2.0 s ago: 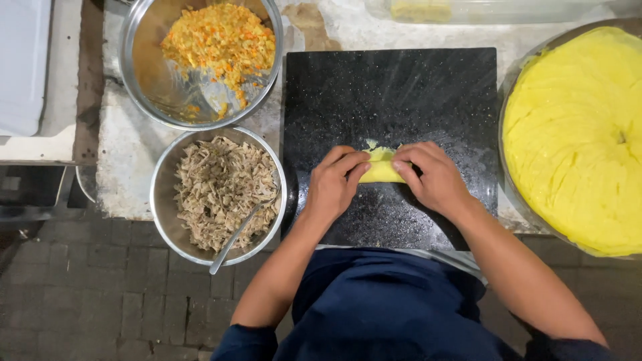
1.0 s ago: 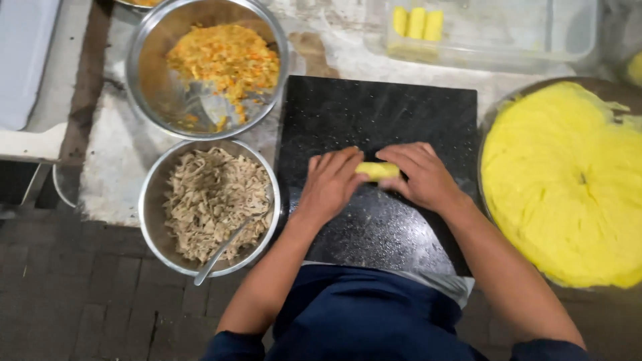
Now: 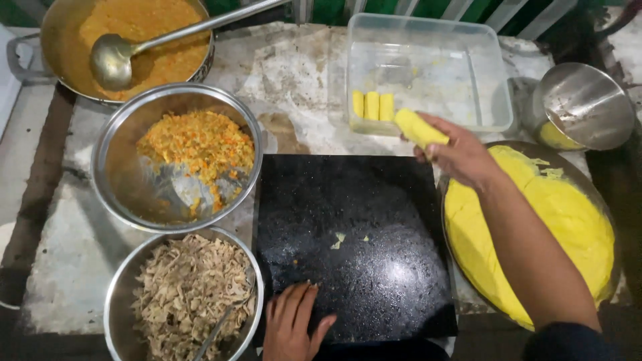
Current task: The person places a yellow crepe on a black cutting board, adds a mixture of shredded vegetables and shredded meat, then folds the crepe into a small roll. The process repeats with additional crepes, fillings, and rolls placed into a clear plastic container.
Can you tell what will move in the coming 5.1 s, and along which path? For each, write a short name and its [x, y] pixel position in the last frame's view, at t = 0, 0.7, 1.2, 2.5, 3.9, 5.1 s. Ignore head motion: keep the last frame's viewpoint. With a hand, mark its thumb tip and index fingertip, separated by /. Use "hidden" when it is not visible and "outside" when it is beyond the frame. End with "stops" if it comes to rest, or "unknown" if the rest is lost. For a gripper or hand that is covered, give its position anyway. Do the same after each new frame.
rolled yellow crepe: [420, 130] [399, 109] stops
flat yellow crepe: hidden hidden hidden [583, 253] [588, 238] [582, 203]
left hand: [335, 315]/[317, 288] [324, 303]/[312, 296] [326, 302]/[312, 292] [571, 249]/[573, 243] [580, 242]/[573, 237] [556, 207]/[548, 204]
right hand: [426, 154]/[416, 115] [405, 106]/[409, 96] [495, 130]/[496, 118] [608, 257]/[605, 253] [605, 237]/[600, 237] [615, 185]/[601, 180]

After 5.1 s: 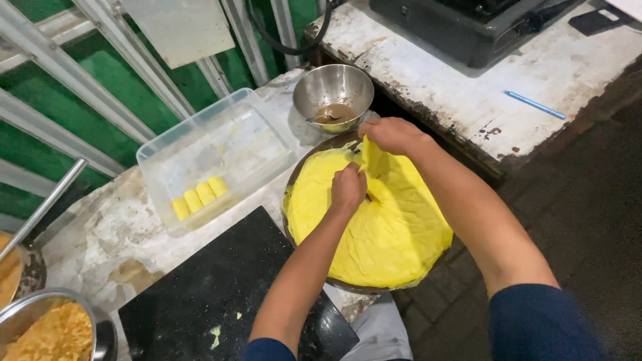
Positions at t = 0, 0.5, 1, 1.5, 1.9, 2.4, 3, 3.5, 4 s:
flat yellow crepe: [371, 160] [344, 141] [284, 207] [262, 319] outside [236, 339] [232, 345] outside outside
left hand: [360, 175]/[360, 174] [325, 152]/[326, 153] [242, 204]/[254, 205] [262, 339]/[223, 283] outside/[214, 352] [186, 344]/[191, 333] outside outside [210, 353]/[197, 342]
right hand: [371, 136]/[366, 138] [344, 117]/[340, 115] [294, 177]/[292, 172] [221, 309]/[233, 302] outside/[231, 322] [263, 308]/[261, 309] outside outside [266, 335]/[255, 320]

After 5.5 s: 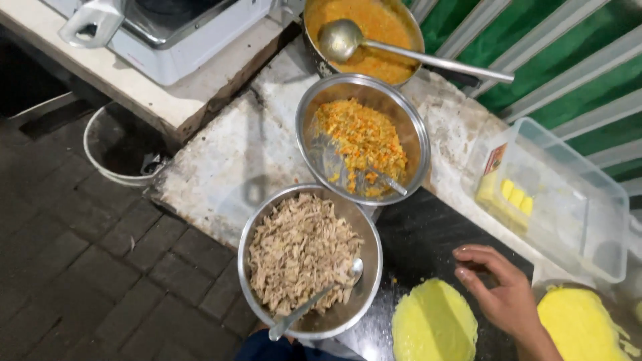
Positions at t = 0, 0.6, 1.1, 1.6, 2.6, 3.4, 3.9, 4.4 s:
small metal vegetable spoon: [387, 182] [387, 182] [387, 150] [391, 165] [453, 262] outside [464, 358] outside
spoonful of orange vegetable filling: hidden hidden hidden hidden [428, 246] [463, 359] outside [450, 358]
left hand: [297, 256]/[298, 246] [285, 252]/[286, 248] [275, 273]/[280, 271] [211, 301]/[221, 300] outside/[406, 340] outside/[486, 360] outside outside/[450, 360]
right hand: [460, 271]/[456, 259] [383, 182]/[386, 168] [409, 156]/[402, 156] [419, 154]/[391, 163] [487, 280]/[468, 270] outside outside outside

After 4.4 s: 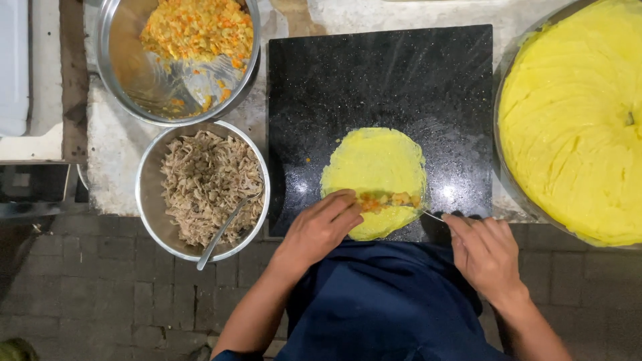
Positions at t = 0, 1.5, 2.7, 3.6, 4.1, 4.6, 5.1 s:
small metal vegetable spoon: [425, 212] [232, 57] [239, 75] stops
pinch of shredded meat: hidden hidden hidden hidden [243, 166] [227, 160] [382, 187]
left hand: [359, 213]/[364, 208] [362, 225]/[364, 214] [349, 213]/[353, 205] [335, 218]/[336, 212] [333, 222]/[330, 204] [331, 225]/[328, 201] [331, 207]/[328, 188]
right hand: [457, 226]/[444, 218] [268, 77]/[245, 57] [383, 215]/[378, 201] [234, 190]/[228, 164] [231, 183]/[226, 180] [209, 178]/[197, 170] [381, 187]/[372, 181]

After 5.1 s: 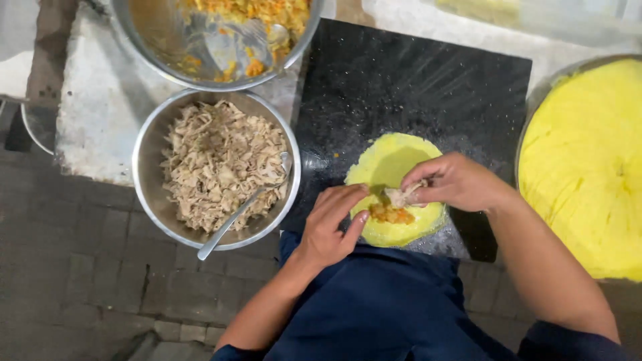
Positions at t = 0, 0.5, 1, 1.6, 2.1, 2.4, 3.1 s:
pinch of shredded meat: [401, 196] [394, 201] [402, 210] [403, 207] [388, 204] stops
left hand: [366, 211]/[369, 191] [390, 212]/[393, 207] [410, 207]/[415, 205] [393, 217]/[406, 203] [376, 217]/[383, 203] [363, 228]/[370, 216] [393, 244]/[378, 244]
right hand: [412, 197]/[402, 189] [425, 213]/[408, 194] [422, 217]/[415, 208] [431, 218]/[434, 200] [411, 128]/[390, 115] [257, 119]/[226, 124] [407, 254]/[407, 234]

